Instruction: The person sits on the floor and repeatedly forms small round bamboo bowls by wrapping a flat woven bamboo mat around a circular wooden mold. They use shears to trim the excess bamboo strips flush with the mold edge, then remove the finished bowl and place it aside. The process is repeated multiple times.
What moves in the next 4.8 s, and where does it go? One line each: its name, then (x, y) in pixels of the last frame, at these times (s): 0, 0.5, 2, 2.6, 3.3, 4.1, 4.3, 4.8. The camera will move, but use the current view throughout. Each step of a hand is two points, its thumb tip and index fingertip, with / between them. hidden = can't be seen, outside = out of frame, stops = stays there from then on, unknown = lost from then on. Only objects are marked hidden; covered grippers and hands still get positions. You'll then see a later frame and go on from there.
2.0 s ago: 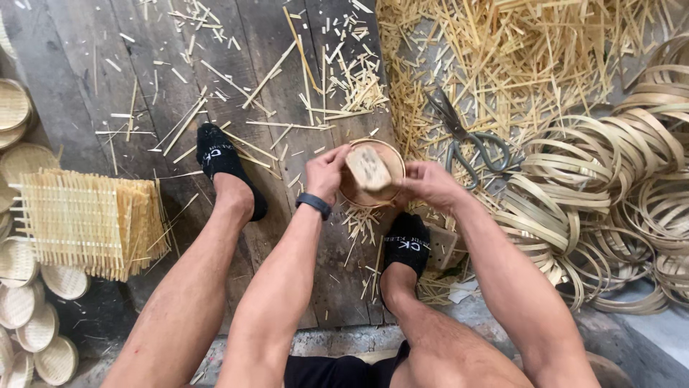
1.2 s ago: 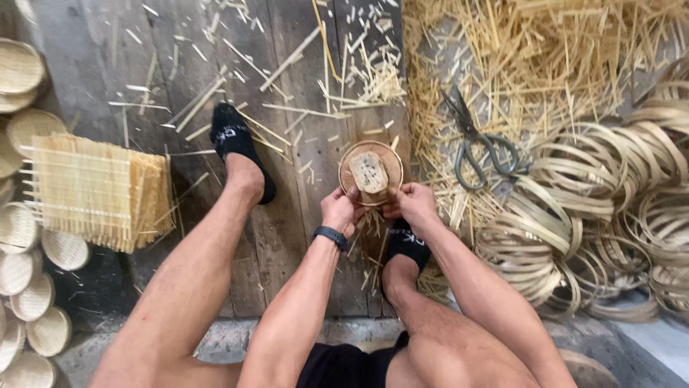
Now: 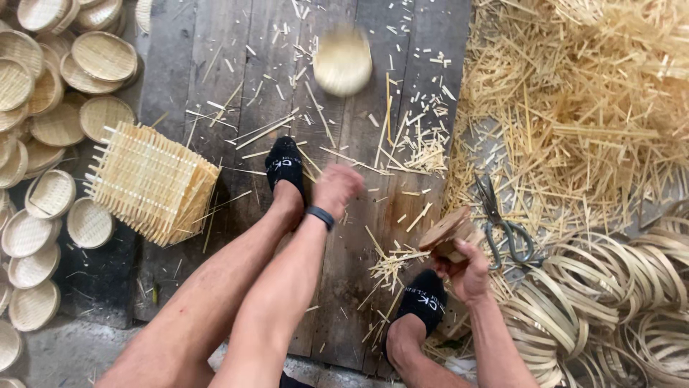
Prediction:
round wooden mold with block handle: (447, 232) (385, 218) hidden hidden hidden hidden hidden hidden
woven bamboo mat: (142, 181) (142, 181) (383, 221) (378, 237) (385, 226) stops
thin bamboo ring: hidden hidden hidden hidden outside (548, 272) (485, 269) (437, 283)
left hand: (350, 171)/(351, 164) (358, 197)/(353, 179) (367, 252)/(370, 224) (337, 232)/(331, 218) (291, 194)/(269, 182) (429, 224)/(433, 209) (460, 221)/(472, 219) (439, 249)/(441, 239)
right hand: (460, 242)/(445, 235) (407, 231)/(405, 226) (405, 231)/(408, 226) (479, 269)/(484, 263) outside (543, 311)/(538, 312) (478, 314)/(488, 303) (451, 261)/(453, 248)

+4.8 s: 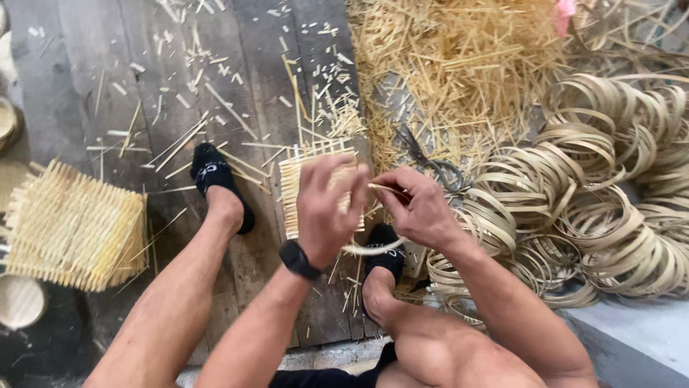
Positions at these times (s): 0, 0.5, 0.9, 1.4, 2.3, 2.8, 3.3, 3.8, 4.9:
thin bamboo ring: (371, 219) (369, 230) (364, 227) (351, 189) (321, 173) (329, 191) (323, 193) (327, 192) (332, 195)
left hand: (361, 188)/(362, 179) (326, 151)/(342, 195) (326, 160)/(351, 192) (322, 147)/(322, 168) (278, 133)/(277, 157) (297, 183)/(294, 178) (295, 194)/(290, 189) (299, 194)/(295, 187) (322, 166)/(321, 166)
right hand: (378, 196)/(377, 185) (353, 190)/(344, 180) (350, 189)/(349, 172) (377, 140)/(378, 165) (355, 128)/(362, 154) (353, 177)/(357, 171) (348, 184)/(352, 180) (353, 184)/(357, 179) (346, 176)/(354, 174)

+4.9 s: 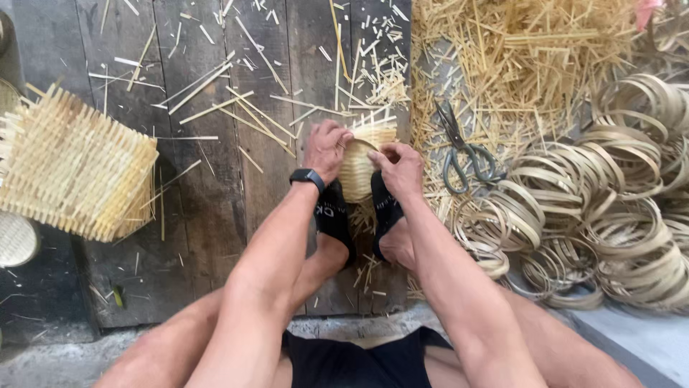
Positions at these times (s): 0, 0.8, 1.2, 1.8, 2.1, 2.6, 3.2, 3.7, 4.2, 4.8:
round wooden mold with block handle: hidden hidden hidden (339, 148) (354, 154) (353, 152) (358, 155) (367, 156) (371, 162) (369, 164)
woven bamboo mat: (356, 164) (349, 165) (380, 119) (349, 136) (364, 143) (362, 144) (367, 146) (377, 149) (384, 155) (387, 155)
thin bamboo ring: (356, 168) (346, 166) (367, 116) (339, 146) (354, 153) (353, 151) (358, 154) (367, 155) (370, 161) (369, 163)
large metal shears: (462, 150) (462, 150) (462, 150) (447, 152) (456, 155) (399, 183) (406, 185) (416, 172) (419, 165) (427, 166)
left hand: (350, 136)/(347, 135) (317, 137)/(321, 147) (344, 141)/(341, 134) (357, 158)/(326, 122) (365, 173)/(364, 125) (358, 176)/(352, 139) (362, 180)/(363, 141) (382, 176)/(373, 145) (369, 183)/(371, 145) (383, 179)/(369, 153)
right hand: (376, 151)/(384, 149) (362, 135)/(365, 136) (503, 136)/(511, 132) (446, 181)/(462, 167) (435, 177)/(441, 173) (383, 197)/(390, 206) (389, 193)/(395, 209) (423, 188)/(439, 178) (433, 162)/(442, 171) (435, 173)/(448, 173)

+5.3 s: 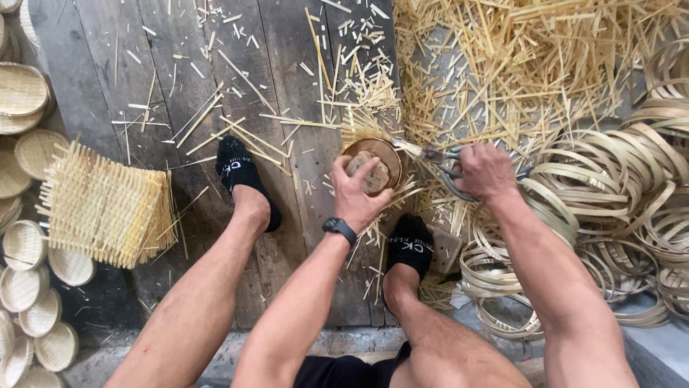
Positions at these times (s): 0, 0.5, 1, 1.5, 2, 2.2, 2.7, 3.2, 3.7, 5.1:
round wooden mold with block handle: (370, 169) (371, 169) (377, 170) (377, 171) (373, 169) (370, 167) (378, 176) (386, 189) (375, 178) (395, 182)
woven bamboo mat: (370, 166) (372, 167) (377, 169) (376, 170) (373, 169) (370, 167) (377, 175) (386, 182) (374, 178) outside
thin bamboo ring: (370, 167) (371, 168) (377, 169) (376, 170) (373, 169) (370, 167) (377, 175) (386, 182) (374, 178) outside
large metal shears: (441, 162) (439, 161) (433, 161) (427, 159) (424, 159) (439, 152) (480, 129) (481, 122) stops
left hand: (384, 192)/(378, 162) (381, 191)/(373, 158) (367, 192)/(376, 155) (389, 191)/(392, 157) (380, 195)/(394, 174) (377, 197)/(391, 178) (367, 170)/(362, 147) (378, 159)/(375, 154) (352, 188)/(361, 192) (305, 119)/(313, 105)
right hand: (451, 159)/(472, 162) (454, 162)/(471, 159) (440, 174)/(468, 163) (455, 169)/(461, 160) (450, 150)/(460, 155) (451, 164)/(473, 162) (460, 148)/(499, 141) (407, 170)/(406, 168) (396, 185)/(399, 189) (413, 167)/(409, 169)

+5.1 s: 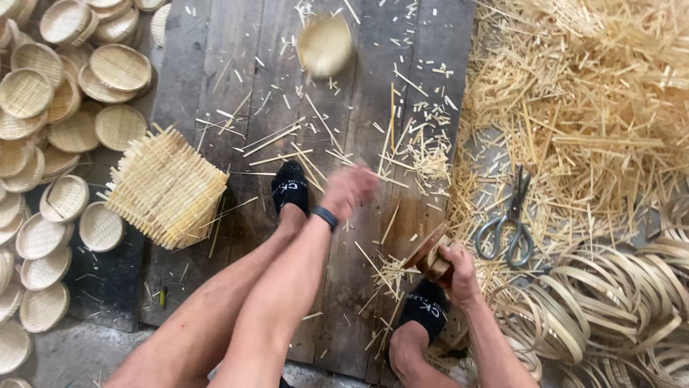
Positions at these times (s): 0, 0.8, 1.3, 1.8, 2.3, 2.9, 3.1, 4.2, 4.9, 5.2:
round wooden mold with block handle: (430, 253) (389, 228) (389, 226) (388, 237) hidden hidden hidden hidden hidden hidden
woven bamboo mat: (325, 45) hidden hidden hidden hidden hidden hidden hidden outside outside
thin bamboo ring: (325, 45) hidden hidden hidden hidden hidden hidden hidden outside outside
woven bamboo mat: (164, 185) (162, 177) (185, 156) (376, 184) (389, 226) (383, 240) (378, 238) (388, 249) stops
bunch of bamboo rings: hidden hidden hidden hidden (517, 331) (517, 331) (517, 331) (514, 336) outside outside
left hand: (360, 176)/(369, 166) (218, 204)/(161, 159) (231, 166)/(223, 157) (362, 221)/(380, 205) (364, 225)/(359, 221) (355, 239)/(350, 226) (349, 231)/(333, 213) (374, 229)/(369, 215) (446, 301)/(451, 295) (425, 306)/(428, 299)
right hand: (444, 245)/(439, 245) (412, 239)/(410, 230) (412, 237)/(408, 232) (437, 230)/(421, 224) (410, 237)/(418, 233) (424, 254)/(439, 247) (483, 292)/(501, 283) (498, 349)/(498, 340) outside outside/(554, 383)

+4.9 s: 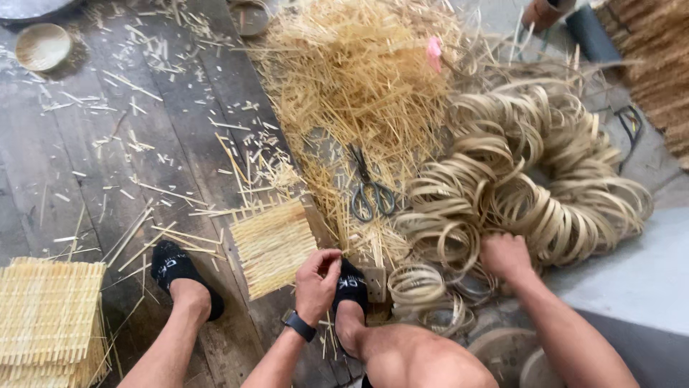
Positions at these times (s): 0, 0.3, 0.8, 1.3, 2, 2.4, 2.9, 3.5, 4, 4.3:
bunch of bamboo rings: (418, 291) (418, 291) (414, 312) (495, 244) (507, 209) (510, 213) (515, 203) (499, 198) stops
thin bamboo ring: hidden hidden hidden hidden hidden hidden (540, 195) (517, 198) (418, 226) (354, 214)
left hand: (337, 259)/(338, 252) (328, 275)/(329, 268) (319, 287)/(319, 279) (310, 279)/(308, 273) (306, 276)/(304, 270) (306, 272)/(305, 266) (309, 263)/(308, 256) (351, 249)/(350, 240) (390, 199)/(387, 186) (311, 184)/(332, 187)
right hand: (480, 251)/(486, 248) (435, 330)/(444, 265) (429, 337)/(415, 318) (487, 279)/(491, 232) (530, 207)/(541, 203) (559, 210)/(564, 207) (569, 187)/(568, 189) (550, 188)/(540, 192) (465, 226)/(456, 229) (535, 204)/(526, 202)

